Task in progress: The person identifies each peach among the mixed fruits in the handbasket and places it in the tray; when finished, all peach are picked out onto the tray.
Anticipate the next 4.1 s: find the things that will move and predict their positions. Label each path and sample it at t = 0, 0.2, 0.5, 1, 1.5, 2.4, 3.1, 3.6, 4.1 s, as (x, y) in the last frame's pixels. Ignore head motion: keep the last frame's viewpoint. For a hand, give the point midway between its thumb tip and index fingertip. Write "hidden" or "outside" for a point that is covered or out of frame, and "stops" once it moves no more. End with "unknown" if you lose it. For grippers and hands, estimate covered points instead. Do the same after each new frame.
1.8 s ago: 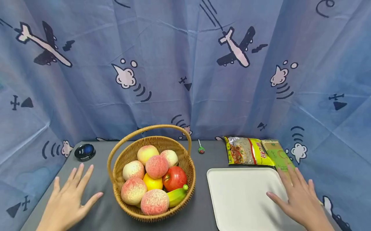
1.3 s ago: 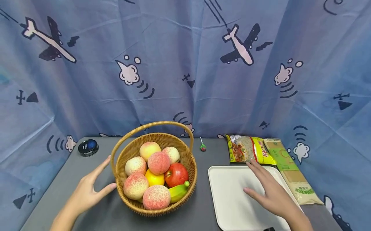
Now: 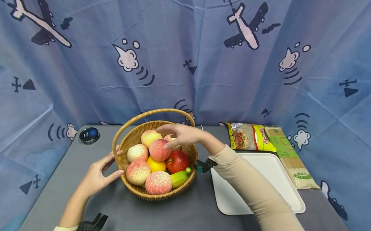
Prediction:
pink peach: (160, 150) (160, 150) (160, 150) (160, 150) (159, 149) (195, 145) (222, 155) (222, 158) (220, 158)
right hand: (167, 139) (167, 143) (167, 146) (167, 147) (166, 146) (203, 142) (229, 153) (229, 155) (228, 156)

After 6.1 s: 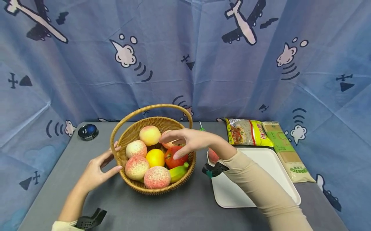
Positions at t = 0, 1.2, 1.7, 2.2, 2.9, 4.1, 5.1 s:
speckled pink peach: (157, 178) (156, 178) (156, 175) (168, 156) (217, 145) (243, 155) (243, 154)
right hand: (173, 149) (164, 175) (162, 171) (175, 154) (226, 143) (251, 153) (258, 152)

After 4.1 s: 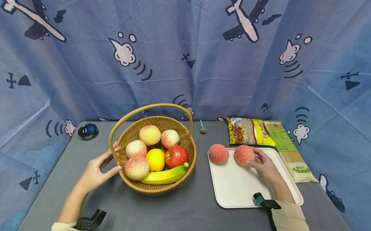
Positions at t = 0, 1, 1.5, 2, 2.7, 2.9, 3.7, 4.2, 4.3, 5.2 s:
right hand: (252, 153) (259, 152) (251, 144) (216, 141) (164, 137) (153, 140) (141, 159) (143, 165) stops

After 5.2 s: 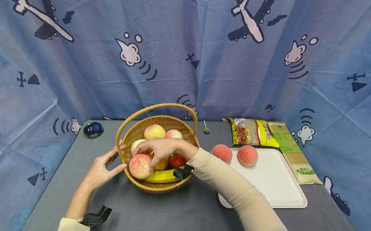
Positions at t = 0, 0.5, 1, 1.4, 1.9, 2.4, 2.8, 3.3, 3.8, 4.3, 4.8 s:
pink and yellow peach: (141, 166) (146, 152) (173, 142) (208, 141) (252, 138) (275, 151) (274, 156) stops
right hand: (148, 164) (153, 149) (181, 139) (216, 137) (260, 138) (283, 149) (282, 153) (280, 153) (279, 155) (293, 157) (289, 151)

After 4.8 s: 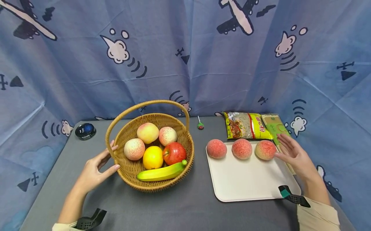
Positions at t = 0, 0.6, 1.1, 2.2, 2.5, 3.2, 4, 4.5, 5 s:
cream and pink peach: (134, 150) (134, 150) (134, 150) (134, 150) (134, 149) (133, 150) (140, 139) (169, 143) (206, 149)
right hand: (282, 143) (249, 135) (210, 134) (133, 141) (135, 145) (136, 148) (147, 136) (178, 140) (216, 148)

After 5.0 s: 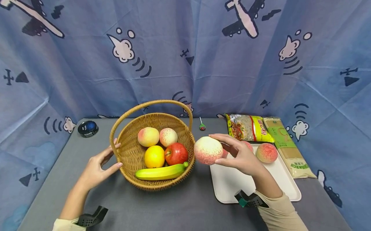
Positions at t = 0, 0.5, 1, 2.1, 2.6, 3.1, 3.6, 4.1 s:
cream and pink peach: (208, 150) (222, 173) (224, 178) stops
right hand: (219, 149) (231, 169) (232, 173) (233, 175) (232, 176) (232, 169) (209, 152) (169, 131)

